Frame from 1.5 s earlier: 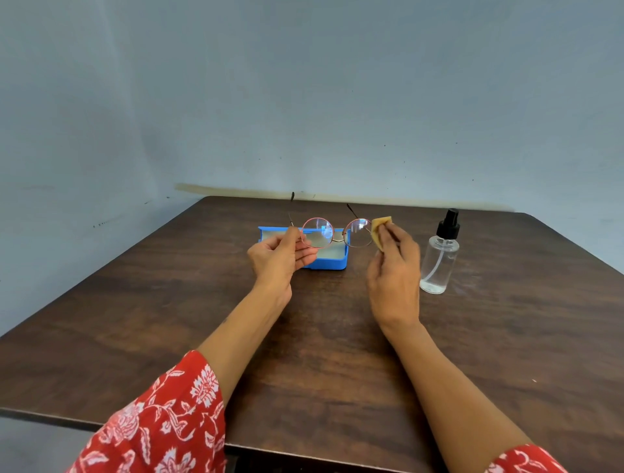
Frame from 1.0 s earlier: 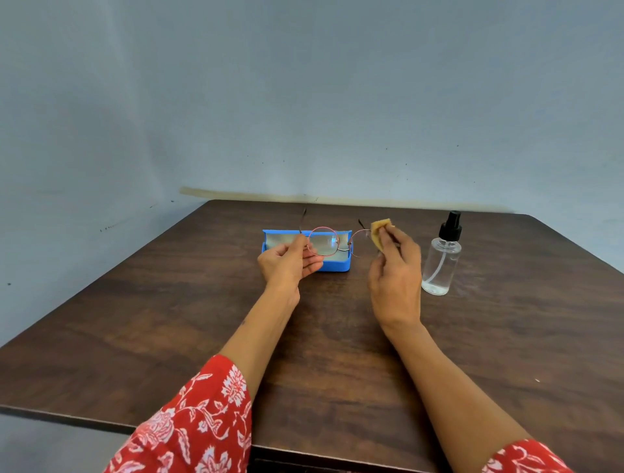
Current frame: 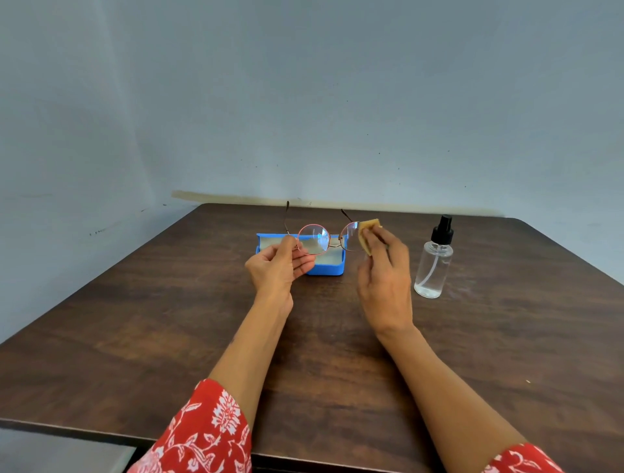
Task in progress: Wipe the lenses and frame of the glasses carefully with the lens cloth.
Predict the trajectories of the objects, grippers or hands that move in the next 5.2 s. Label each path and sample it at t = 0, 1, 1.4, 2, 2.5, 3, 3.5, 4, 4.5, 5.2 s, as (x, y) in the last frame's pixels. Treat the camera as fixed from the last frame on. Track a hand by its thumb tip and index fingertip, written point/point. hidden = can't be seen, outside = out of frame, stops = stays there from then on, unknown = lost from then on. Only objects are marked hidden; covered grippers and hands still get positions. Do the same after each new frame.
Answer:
wire-frame glasses: (334, 238) (332, 237) (333, 238) (329, 236) (326, 229) (336, 270) (331, 277) (338, 286) (339, 282) (343, 286)
yellow lens cloth: (367, 232) (351, 230) (357, 233) (337, 238) (340, 244) (379, 258) (365, 260) (373, 263) (370, 265) (384, 251)
left hand: (297, 240)/(301, 243) (295, 238)/(300, 244) (294, 237)/(299, 243) (290, 237)/(296, 242) (287, 233)/(292, 236) (297, 255)/(300, 255) (296, 264)/(295, 257) (304, 279)/(302, 275) (306, 277)/(304, 271) (310, 281)/(310, 278)
right hand: (372, 252)/(370, 228) (357, 255)/(353, 230) (363, 256)/(360, 228) (350, 258)/(343, 233) (346, 257)/(343, 242) (388, 258)/(383, 255) (365, 259)/(379, 252) (372, 257)/(383, 248) (372, 262)/(381, 249) (386, 248)/(397, 239)

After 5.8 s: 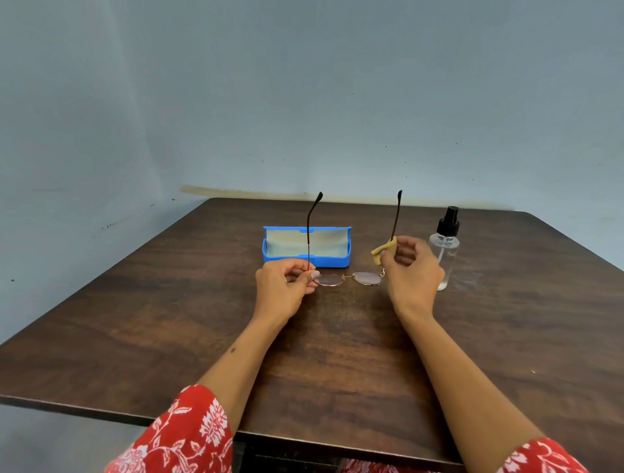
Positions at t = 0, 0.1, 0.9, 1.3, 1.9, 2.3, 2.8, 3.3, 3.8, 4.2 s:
wire-frame glasses: (348, 277) (346, 276) (349, 276) (352, 280) (347, 275) (347, 276) (350, 276) (354, 279) (360, 290) (358, 289)
yellow lens cloth: (384, 252) (379, 258) (381, 254) (391, 243) (379, 258) (380, 255) (383, 253) (388, 250) (416, 213) (418, 186)
left hand: (314, 272)/(314, 266) (313, 272)/(313, 266) (315, 272)/(315, 267) (318, 275)/(317, 270) (314, 273)/(314, 266) (315, 272)/(313, 267) (316, 273)/(315, 268) (320, 276)/(320, 271) (327, 280)/(328, 274) (325, 279)/(325, 273)
right hand: (386, 248)/(395, 237) (382, 254)/(390, 244) (385, 252)/(393, 240) (393, 241)/(404, 231) (382, 253)/(389, 244) (382, 251)/(390, 242) (385, 248)/(393, 238) (389, 245)/(398, 236) (415, 216)/(427, 200) (419, 193)/(433, 175)

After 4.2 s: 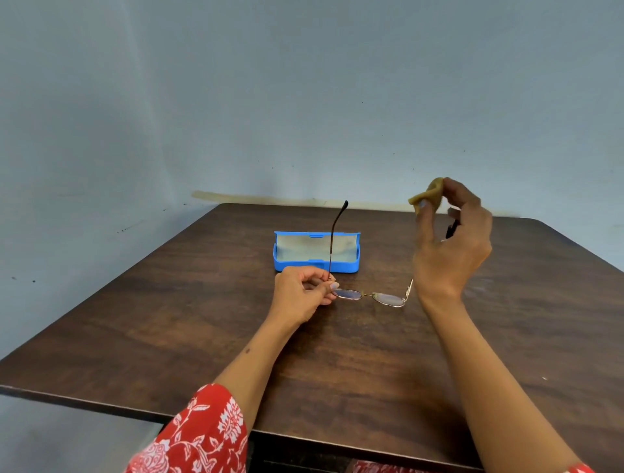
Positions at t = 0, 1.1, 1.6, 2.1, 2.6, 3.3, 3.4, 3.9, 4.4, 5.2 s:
yellow lens cloth: (428, 194) (324, 240) (325, 238) (323, 245) (323, 254) (322, 242) (322, 256) (324, 245) (326, 236) (326, 242)
right hand: (429, 201)/(443, 183) (324, 239)/(329, 226) (325, 237)/(329, 227) (323, 246)/(326, 232) (323, 254)/(326, 237) (323, 244)/(326, 230) (323, 258)/(323, 242) (325, 245)/(331, 224) (328, 238)/(329, 226) (328, 242)/(331, 229)

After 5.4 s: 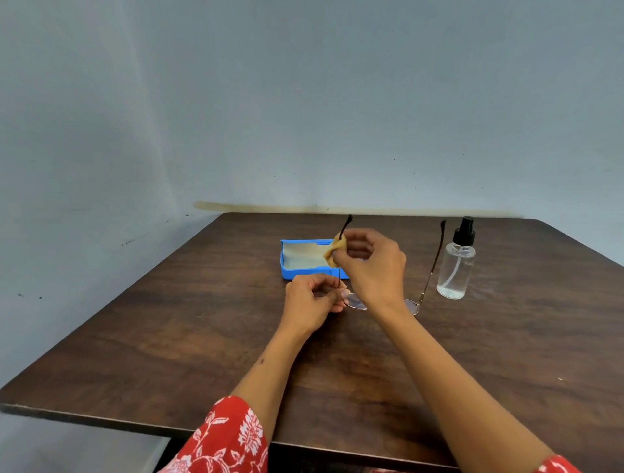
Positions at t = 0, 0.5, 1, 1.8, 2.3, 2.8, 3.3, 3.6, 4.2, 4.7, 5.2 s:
yellow lens cloth: (335, 250) (333, 264) (337, 245) (336, 248) (334, 265) (334, 269) (335, 266) (337, 241) (341, 226) (380, 212) (421, 303)
right hand: (337, 250)/(340, 236) (335, 264)/(337, 248) (338, 247)/(340, 234) (338, 249)/(341, 235) (338, 263)/(338, 248) (337, 269)/(338, 252) (336, 268)/(338, 250) (335, 243)/(340, 229) (342, 227)/(351, 209) (380, 214)/(392, 195) (421, 305)/(419, 297)

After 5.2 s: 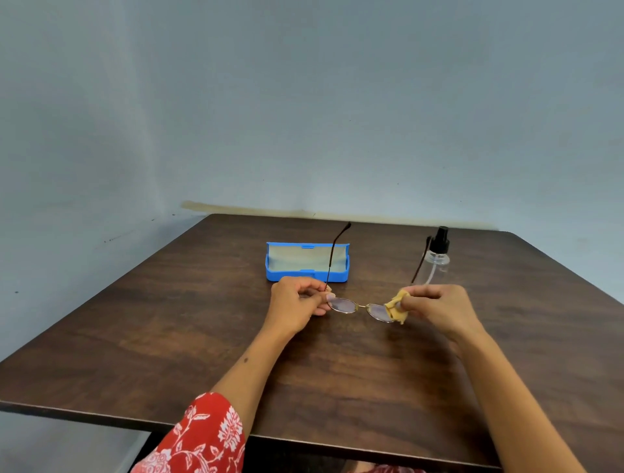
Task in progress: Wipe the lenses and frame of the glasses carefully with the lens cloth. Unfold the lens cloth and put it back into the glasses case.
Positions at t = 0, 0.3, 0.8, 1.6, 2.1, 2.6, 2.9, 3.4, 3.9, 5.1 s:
wire-frame glasses: (363, 307) (381, 304) (392, 311) stops
yellow lens cloth: (397, 306) (416, 300) (428, 311) (356, 323) (338, 329) (338, 337) (323, 346) (297, 320) (255, 277) (293, 262)
left hand: (331, 294)/(328, 288) (348, 293)/(347, 289) (361, 300)/(358, 295) (353, 331)/(350, 314) (325, 320)/(329, 299) (338, 327)/(327, 315) (323, 325)/(320, 313) (286, 317)/(287, 313) (237, 267)/(239, 263) (276, 254)/(261, 256)
right hand: (397, 308)/(395, 300) (418, 299)/(416, 290) (430, 305)/(430, 297) (357, 332)/(353, 310) (349, 326)/(346, 315) (335, 316)/(326, 305) (328, 305)/(319, 300) (328, 331)/(320, 322) (283, 289)/(286, 293) (319, 252)/(316, 264)

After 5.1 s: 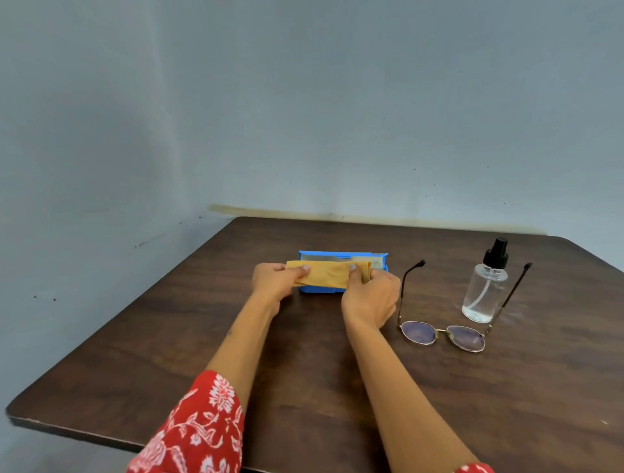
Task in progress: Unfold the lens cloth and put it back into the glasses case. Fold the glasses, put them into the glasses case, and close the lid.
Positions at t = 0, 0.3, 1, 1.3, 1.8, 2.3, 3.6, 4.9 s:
left hand: (311, 265)/(294, 266) (319, 262)/(312, 268) (313, 273)/(303, 271) (302, 277)/(295, 271) (290, 277)/(291, 273) (293, 276)/(290, 273) (401, 315)/(407, 304) (392, 323)/(404, 304)
right hand: (357, 263)/(354, 276) (365, 261)/(374, 268) (362, 271)/(368, 271) (365, 279)/(373, 271) (371, 271)/(366, 268) (339, 283)/(352, 265) (497, 335)/(492, 327) (493, 326)/(470, 323)

